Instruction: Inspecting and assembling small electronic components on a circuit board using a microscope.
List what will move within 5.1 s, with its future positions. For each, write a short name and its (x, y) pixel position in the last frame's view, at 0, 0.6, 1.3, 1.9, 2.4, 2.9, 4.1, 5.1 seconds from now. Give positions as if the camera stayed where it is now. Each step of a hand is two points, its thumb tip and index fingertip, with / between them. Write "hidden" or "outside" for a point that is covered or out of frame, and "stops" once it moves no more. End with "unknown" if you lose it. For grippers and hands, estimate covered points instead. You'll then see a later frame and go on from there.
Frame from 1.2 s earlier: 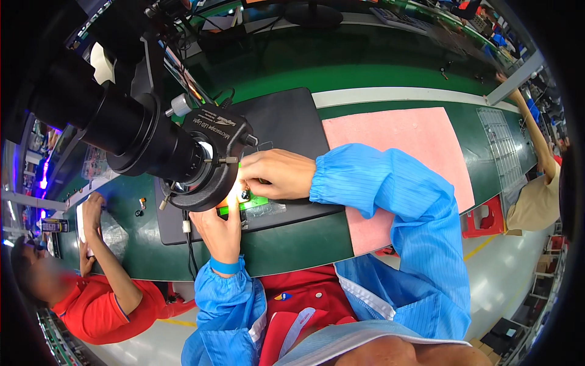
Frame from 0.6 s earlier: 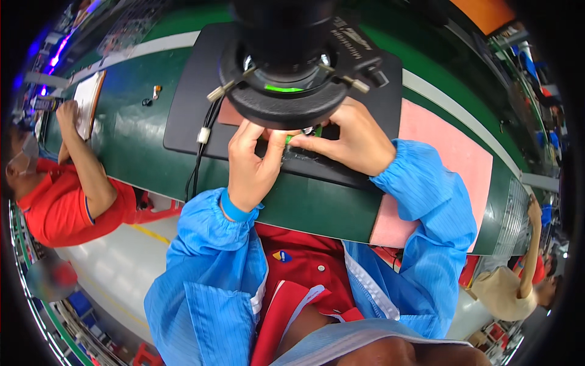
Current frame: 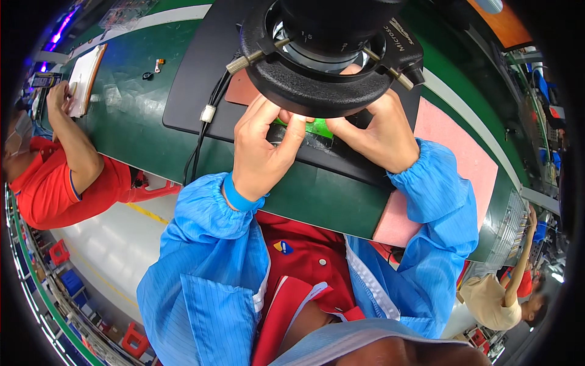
small circuit board with wired black button: (311, 117) (298, 116) (139, 66) (161, 63) (161, 63) hidden hidden hidden
small circuit board with wired dark round cap: hidden hidden hidden (310, 119) (294, 109) (296, 108) hidden (319, 129)
small black and red wired module: (534, 162) (534, 162) (534, 162) (534, 162) (499, 119) hidden hidden (357, 124)
left hand: (302, 114)/(305, 107) (302, 117)/(306, 113) (134, 72)/(130, 61) (292, 116)/(290, 105) (276, 107)/(273, 93) (279, 106)/(276, 91) (307, 120)/(308, 111) (307, 123)/(308, 109)
right hand: (334, 119)/(326, 94) (336, 118)/(328, 93) (343, 105)/(340, 84) (325, 110)/(324, 98) (488, 116)/(495, 113) (484, 100)/(487, 93) (328, 128)/(334, 118) (332, 126)/(331, 113)

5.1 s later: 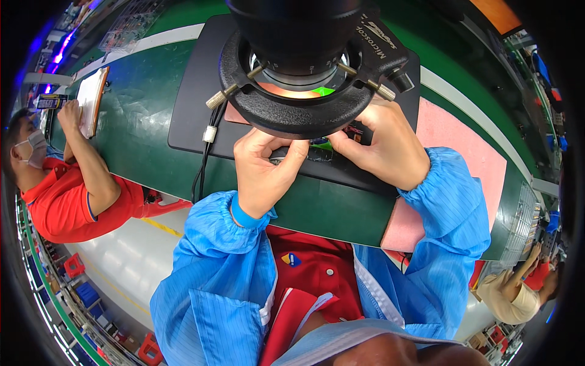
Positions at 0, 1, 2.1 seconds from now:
small circuit board with wired dark round cap: (317, 141) (323, 149) (334, 153)
left hand: (305, 136)/(305, 122) (308, 143)/(310, 130) (323, 152)/(327, 136)
right hand: (329, 138)/(327, 124) (341, 136)/(328, 119) (343, 145)/(335, 142)

